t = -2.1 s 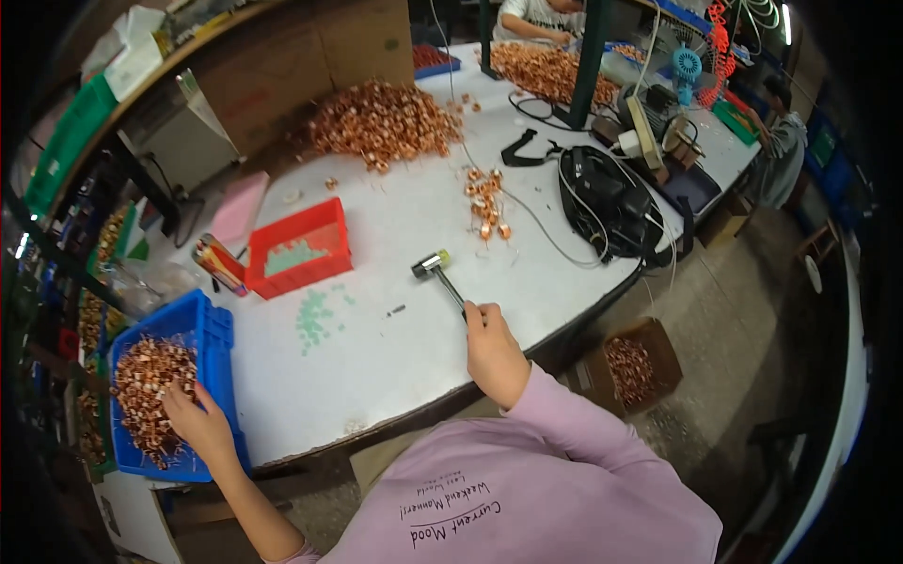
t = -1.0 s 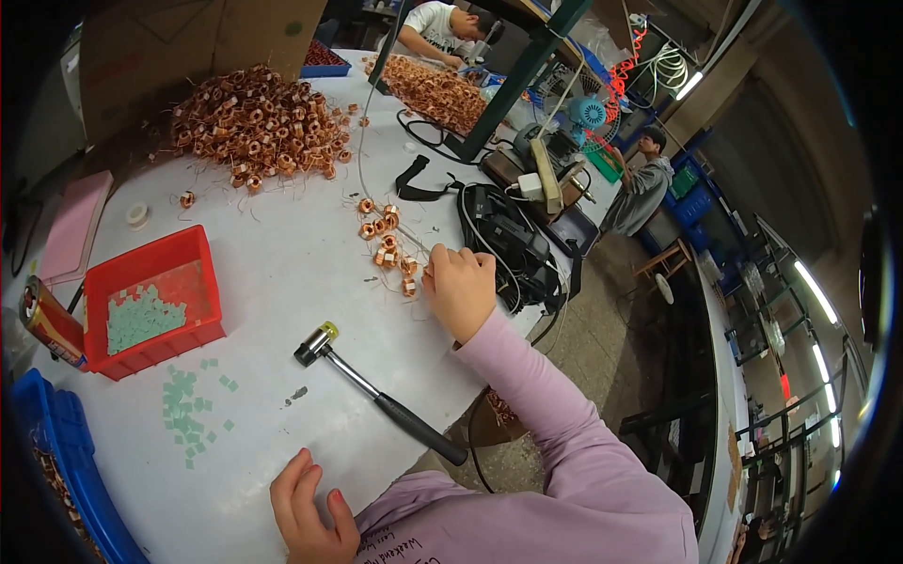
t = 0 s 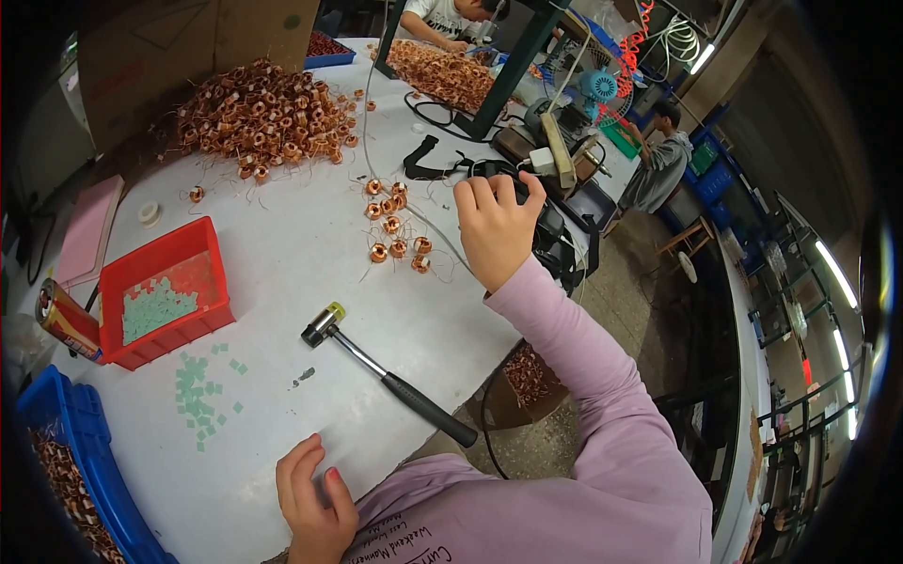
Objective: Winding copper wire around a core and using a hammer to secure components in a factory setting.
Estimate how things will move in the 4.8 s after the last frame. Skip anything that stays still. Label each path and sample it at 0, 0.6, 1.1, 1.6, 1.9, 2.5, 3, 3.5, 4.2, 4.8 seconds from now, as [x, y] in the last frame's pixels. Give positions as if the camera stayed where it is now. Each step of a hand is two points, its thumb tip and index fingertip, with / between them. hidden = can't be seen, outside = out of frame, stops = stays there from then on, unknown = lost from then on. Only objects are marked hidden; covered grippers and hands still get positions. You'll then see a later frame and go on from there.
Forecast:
copper wire toroid coil: hidden [348, 480] [335, 467] [371, 495] [368, 497] [348, 474] [366, 491] [302, 463] [297, 456] [324, 472]
left hand: [329, 476]/[323, 453] [358, 502]/[336, 469] [340, 480]/[319, 453] [371, 506]/[371, 482] [366, 508]/[371, 474] [341, 491]/[334, 456] [354, 507]/[363, 469] [289, 478]/[291, 437] [292, 472]/[286, 430] [329, 478]/[312, 434]
right hand: [465, 200]/[462, 193] [367, 493]/[368, 472] [356, 467]/[362, 452] [352, 469]/[337, 460] [363, 473]/[354, 470] [410, 539]/[379, 500] [299, 411]/[328, 440] [371, 518]/[337, 475] [395, 451]/[377, 443] [392, 493]/[379, 461]

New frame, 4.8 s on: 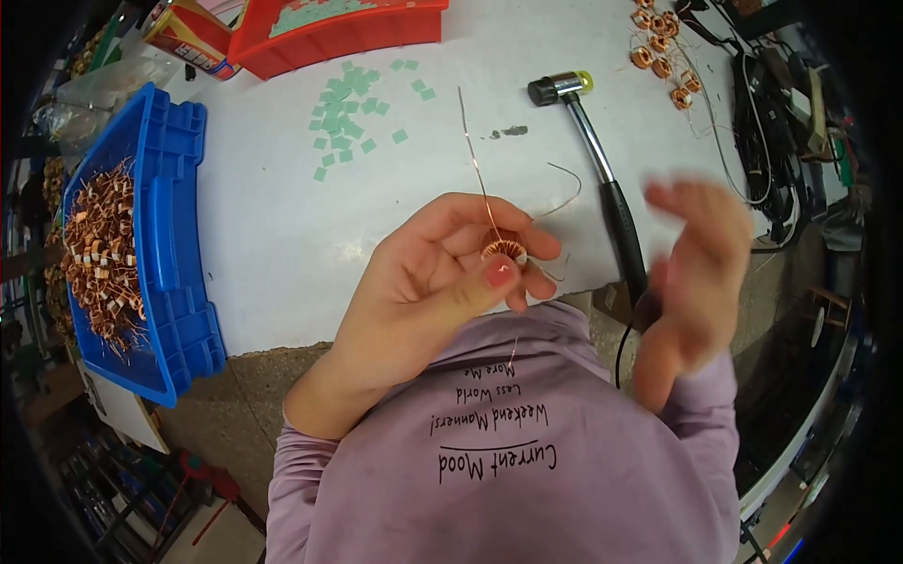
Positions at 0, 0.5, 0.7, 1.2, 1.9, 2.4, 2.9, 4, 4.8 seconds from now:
copper wire toroid coil: [504, 255] [509, 323] [538, 333] [470, 259] [444, 240] [542, 255] [481, 249] [363, 255] [424, 239]
left hand: [509, 267]/[515, 195] [518, 343]/[529, 253] [526, 351]/[546, 277] [486, 282]/[468, 203] [463, 279]/[475, 193] [533, 266]/[500, 154] [487, 255]/[493, 220] [363, 261]/[402, 253] [423, 263]/[454, 227]
right hand: [601, 339]/[605, 280] [617, 277]/[628, 280] [605, 245]/[603, 238] [564, 287]/[543, 246] [502, 305]/[490, 304] [548, 254]/[529, 225] [499, 204]/[504, 232] [462, 95]/[447, 85] [502, 178]/[495, 167]

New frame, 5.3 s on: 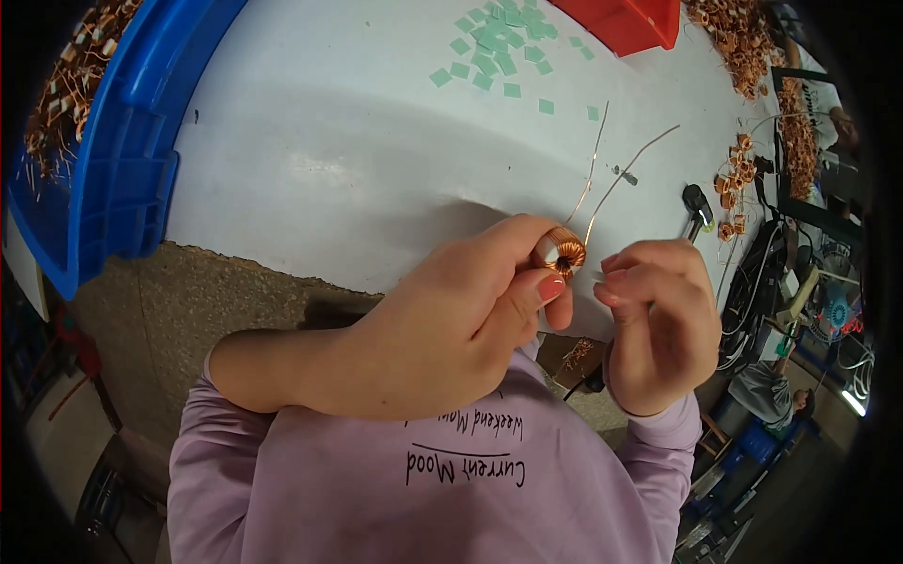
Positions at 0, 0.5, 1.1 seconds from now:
small green square spacer: [600, 278] [579, 289] [577, 292]
right hand: [597, 294]/[600, 284] [572, 313]/[577, 302] [563, 310]/[567, 307]

